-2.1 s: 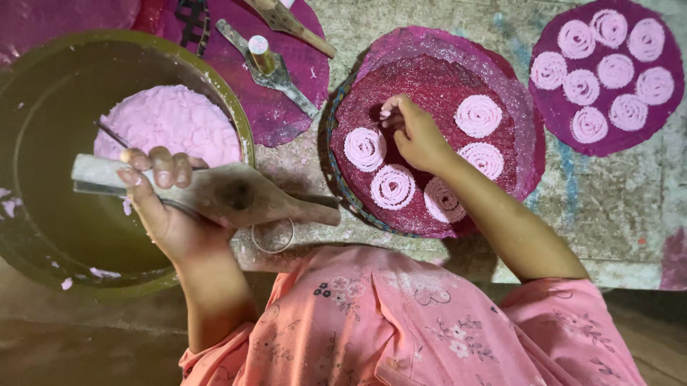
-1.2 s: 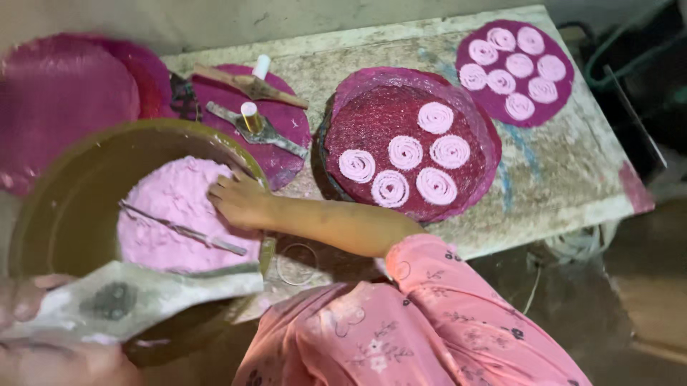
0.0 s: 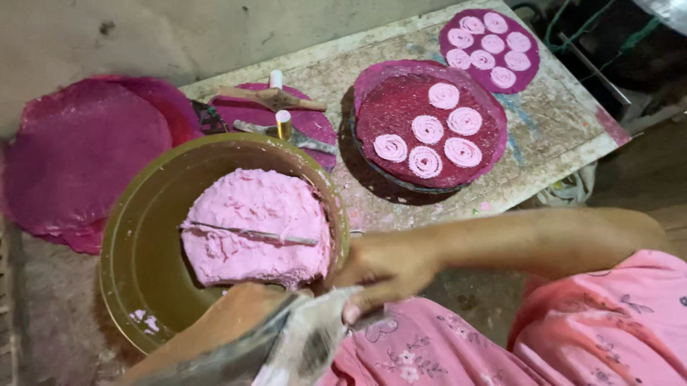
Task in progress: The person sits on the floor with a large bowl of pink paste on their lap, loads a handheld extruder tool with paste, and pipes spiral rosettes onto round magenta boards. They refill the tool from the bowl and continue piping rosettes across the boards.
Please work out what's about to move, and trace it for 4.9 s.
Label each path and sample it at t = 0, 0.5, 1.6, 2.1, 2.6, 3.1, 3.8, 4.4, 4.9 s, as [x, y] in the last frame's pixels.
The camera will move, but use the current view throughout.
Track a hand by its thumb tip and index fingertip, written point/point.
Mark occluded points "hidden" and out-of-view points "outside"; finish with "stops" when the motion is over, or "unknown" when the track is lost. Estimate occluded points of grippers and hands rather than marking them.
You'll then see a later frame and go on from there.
wooden dough press with copper nozzle: [306, 343] [262, 268] [162, 265] [153, 277] [151, 276] [153, 274] [154, 273] [151, 274] [156, 270]
thin metal knife: [252, 233] [252, 233] [236, 230] [256, 265] [262, 239] [272, 256] [268, 253] [267, 265] [327, 265]
left hand: [290, 328]/[302, 305] [237, 307]/[258, 296] [202, 275]/[186, 267] [196, 279]/[175, 271] [191, 279]/[180, 275] [191, 280]/[176, 273] [194, 278]/[185, 274] [189, 279]/[169, 269] [190, 273]/[162, 261]
right hand: [347, 327]/[340, 310] [361, 198]/[344, 199] [267, 231]/[256, 222] [294, 240]/[280, 238] [292, 217]/[296, 202] [312, 213]/[293, 215] [278, 201]/[261, 199] [305, 247]/[296, 242] [352, 255]/[335, 261]

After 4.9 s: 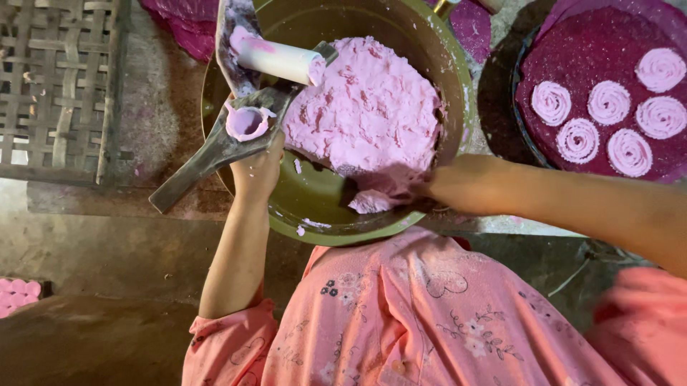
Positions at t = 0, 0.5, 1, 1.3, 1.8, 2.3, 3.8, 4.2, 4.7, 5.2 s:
wooden dough press with copper nozzle: [249, 107] [347, 135] [332, 118] [329, 110] [350, 115] [282, 64] [592, 191] [659, 122] outside [664, 127]
thin metal knife: [410, 193] [425, 134] [385, 135] [384, 138] [363, 139] [342, 138] [341, 106] stops
left hand: [277, 127]/[258, 100] [352, 161]/[337, 106] [349, 144]/[333, 105] [347, 133]/[340, 101] [353, 134]/[352, 91] [305, 88]/[273, 36] [575, 228]/[590, 201] [600, 114]/[606, 74] [497, 84]/[496, 62] [599, 31]/outside
right hand: [437, 196]/[413, 191] [450, 136]/[425, 132] [471, 155]/[456, 138] [443, 161]/[434, 145] [396, 156]/[395, 139] [385, 165]/[371, 133] [632, 226]/[660, 188] outside/[632, 159] outside/[661, 140] outside/[613, 176]

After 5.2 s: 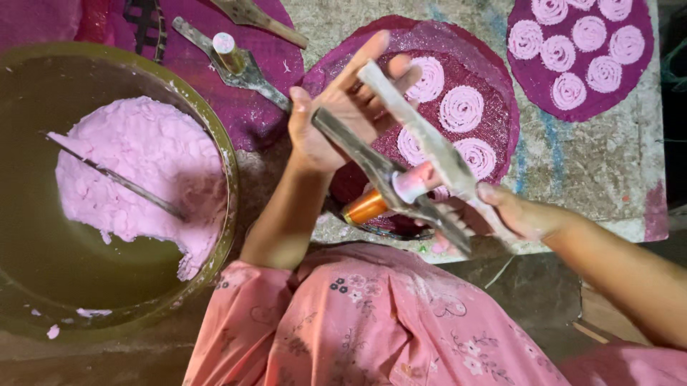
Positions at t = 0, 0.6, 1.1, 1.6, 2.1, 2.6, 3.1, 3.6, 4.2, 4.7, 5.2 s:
wooden dough press with copper nozzle: [424, 174] [404, 132] [407, 129] [393, 126] [395, 102] [435, 110] [380, 123] [458, 115] [488, 111] [386, 147] [174, 184]
left hand: [293, 101]/[377, 50] [314, 56]/[322, 59] [298, 51]/[315, 52] [276, 42]/[296, 47] [285, 19]/[306, 20] [328, 32]/[354, 33] [267, 41]/[289, 46] [358, 15]/[387, 23] [410, 150]/[416, 150] [386, 160]/[382, 137] [232, 166]/[228, 150]
right hand: [480, 186]/[432, 208] [445, 156]/[444, 189] [453, 157]/[455, 195] [436, 152]/[434, 187] [436, 128]/[439, 160] [479, 134]/[483, 177] [423, 149]/[435, 192] [506, 148]/[497, 186] [538, 144]/[490, 165] [488, 171]/[433, 182] [400, 170]/[398, 162]

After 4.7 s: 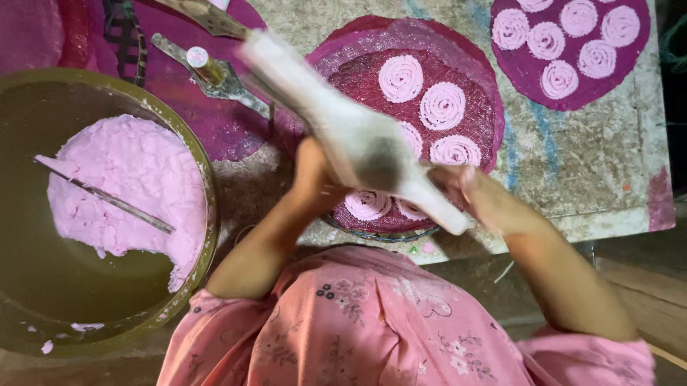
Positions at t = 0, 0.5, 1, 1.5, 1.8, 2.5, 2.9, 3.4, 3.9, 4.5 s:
wooden dough press with copper nozzle: [365, 150] [158, 199] [158, 197] [158, 196] [150, 204] [160, 221] [396, 133] [385, 66] [375, 52] [364, 46]
left hand: [368, 163]/[364, 139] [214, 178]/[212, 162] [217, 173]/[214, 156] [216, 172]/[215, 154] [204, 176]/[203, 156] [180, 198]/[172, 176] [323, 168]/[362, 69] outside outside outside
right hand: [463, 171]/[414, 184] [385, 171]/[382, 164] [385, 185]/[383, 181] [374, 137]/[378, 132] [351, 121]/[354, 116] [230, 183]/[212, 192] [447, 176]/[416, 192] [431, 88]/[447, 125] [414, 75]/[431, 105] [404, 72]/[425, 102]

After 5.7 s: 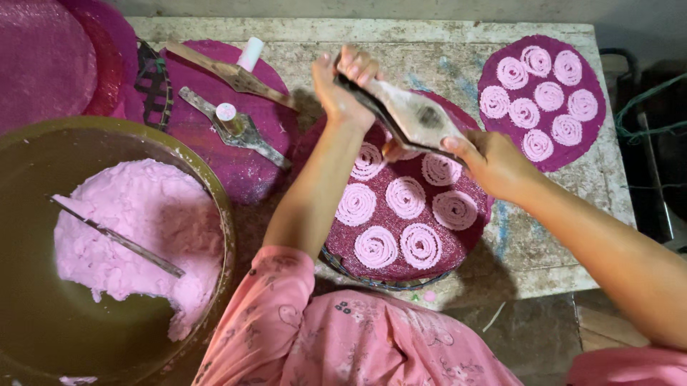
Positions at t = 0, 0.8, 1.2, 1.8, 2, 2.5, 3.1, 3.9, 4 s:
wooden dough press with copper nozzle: [413, 120] [371, 90] [368, 93] [425, 116] [445, 139] [501, 173] [522, 184] [532, 182] [548, 184]
left hand: [325, 45]/[345, 59] outside/[306, 4] [343, 126]/[343, 97] [339, 169]/[344, 148] [343, 168]/[344, 149] [334, 181]/[339, 169] [332, 184]/[337, 161] [327, 187]/[327, 161] [277, 214]/[276, 192]
right hand: [445, 138]/[456, 152] [402, 115]/[399, 109] [399, 120]/[402, 130] [452, 156]/[434, 169] [472, 186]/[443, 194] [521, 232]/[480, 219] [532, 240]/[496, 216] [539, 242]/[502, 216] [549, 246]/[511, 221]

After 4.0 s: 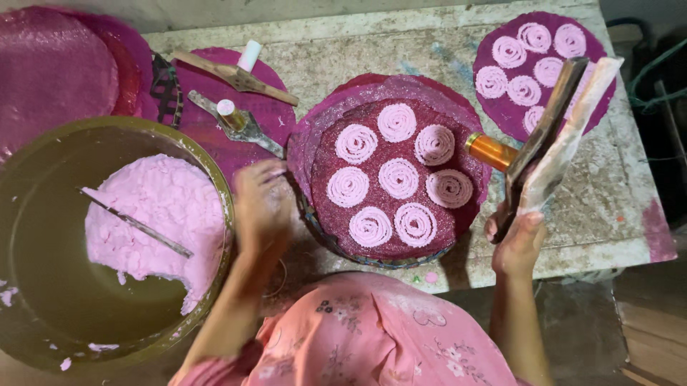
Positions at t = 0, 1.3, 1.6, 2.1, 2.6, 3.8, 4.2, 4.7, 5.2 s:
wooden dough press with copper nozzle: [542, 155] [254, 139] [254, 149] stops
dark red round mesh mat: [397, 178] [397, 178] [397, 178] [396, 177] [397, 184] [569, 147] [563, 147] stops
translucent magenta round mesh mat: [421, 90] [421, 90] [421, 90] [421, 90] [400, 100] [433, 153] [437, 153] [394, 168] [396, 164]
left hand: [271, 196]/[267, 174] [233, 296]/[252, 279] [286, 217]/[292, 202] [320, 185]/[306, 165] [319, 183]/[307, 184] [529, 91]/[541, 71] [327, 153]/[313, 131] [324, 194]/[301, 181] [285, 238]/[263, 220]
right hand: [543, 217]/[508, 197] [243, 161]/[255, 145] [300, 195]/[292, 189] [454, 137]/[464, 116] [475, 131]/[479, 130] outside [445, 213]/[451, 177] [385, 228]/[384, 190] [260, 195]/[261, 166]

